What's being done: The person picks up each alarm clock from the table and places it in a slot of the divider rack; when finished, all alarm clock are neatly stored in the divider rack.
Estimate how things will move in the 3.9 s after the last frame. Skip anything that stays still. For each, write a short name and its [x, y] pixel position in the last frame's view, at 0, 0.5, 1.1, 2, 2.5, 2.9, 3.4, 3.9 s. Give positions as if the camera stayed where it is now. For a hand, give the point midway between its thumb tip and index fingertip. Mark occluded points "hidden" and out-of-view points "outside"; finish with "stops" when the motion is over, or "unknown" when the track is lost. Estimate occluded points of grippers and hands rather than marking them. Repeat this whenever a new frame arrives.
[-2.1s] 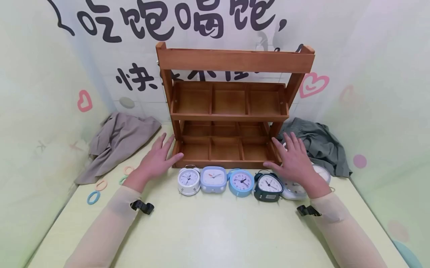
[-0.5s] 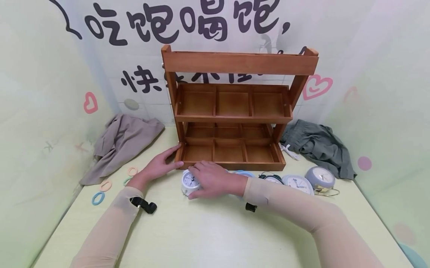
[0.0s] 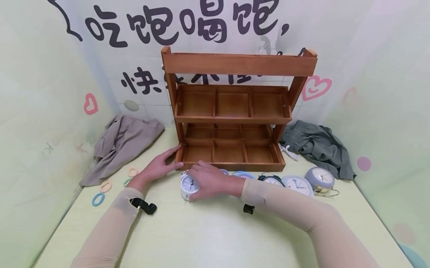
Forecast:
white twin-bell alarm clock: [190, 186] [189, 168] [196, 148] [197, 151] stops
pale blue square alarm clock: [224, 172] [224, 172] [224, 172] [224, 172] [224, 172] [218, 183] [219, 168] [228, 148]
right hand: [188, 188] [186, 168] [195, 149] [196, 148] [212, 170] [215, 183] [217, 169] [226, 151]

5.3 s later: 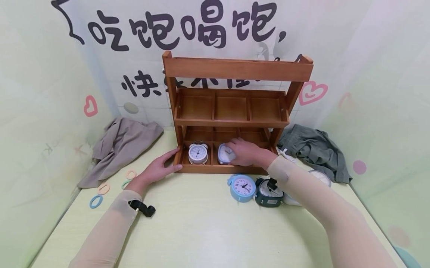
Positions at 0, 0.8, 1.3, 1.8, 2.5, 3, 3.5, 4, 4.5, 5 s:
turquoise round alarm clock: [243, 188] [242, 187] [242, 187] [241, 180] [259, 150] [255, 152] [255, 153] stops
right hand: [227, 155] [239, 184] [240, 190] [239, 181] [257, 150] [255, 152] [255, 154] [257, 154] [261, 178] [265, 194]

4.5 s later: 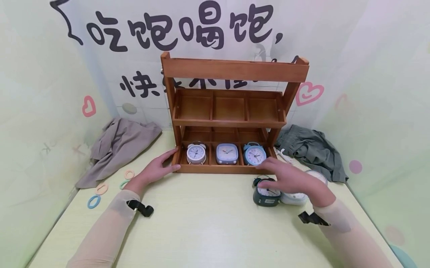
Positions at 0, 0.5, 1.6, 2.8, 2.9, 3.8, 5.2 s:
dark green triangular alarm clock: [267, 193] [266, 192] [229, 148] [189, 104] stops
right hand: [259, 178] [262, 194] [227, 148] [188, 104] [188, 104] [189, 105] [276, 168]

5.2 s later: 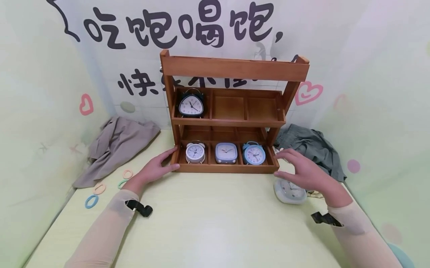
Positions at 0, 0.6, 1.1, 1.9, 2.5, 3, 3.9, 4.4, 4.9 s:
white rounded-square alarm clock: [290, 191] [285, 189] [284, 191] [251, 140] [227, 102] [227, 103] [227, 107] stops
right hand: [276, 167] [280, 190] [283, 193] [248, 140] [223, 100] [223, 101] [221, 107] [226, 110] [281, 136]

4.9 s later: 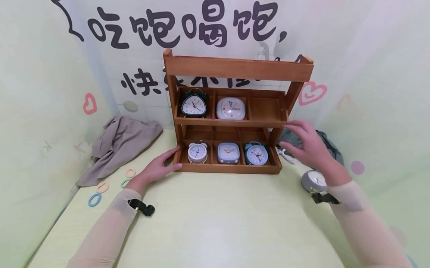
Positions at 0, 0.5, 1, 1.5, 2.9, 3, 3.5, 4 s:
gray round alarm clock: [314, 182] [314, 182] [315, 182] [314, 182] [269, 100] [267, 101] [265, 104] [264, 106]
right hand: [284, 136] [308, 173] [312, 177] [312, 178] [266, 96] [264, 97] [263, 99] [260, 99]

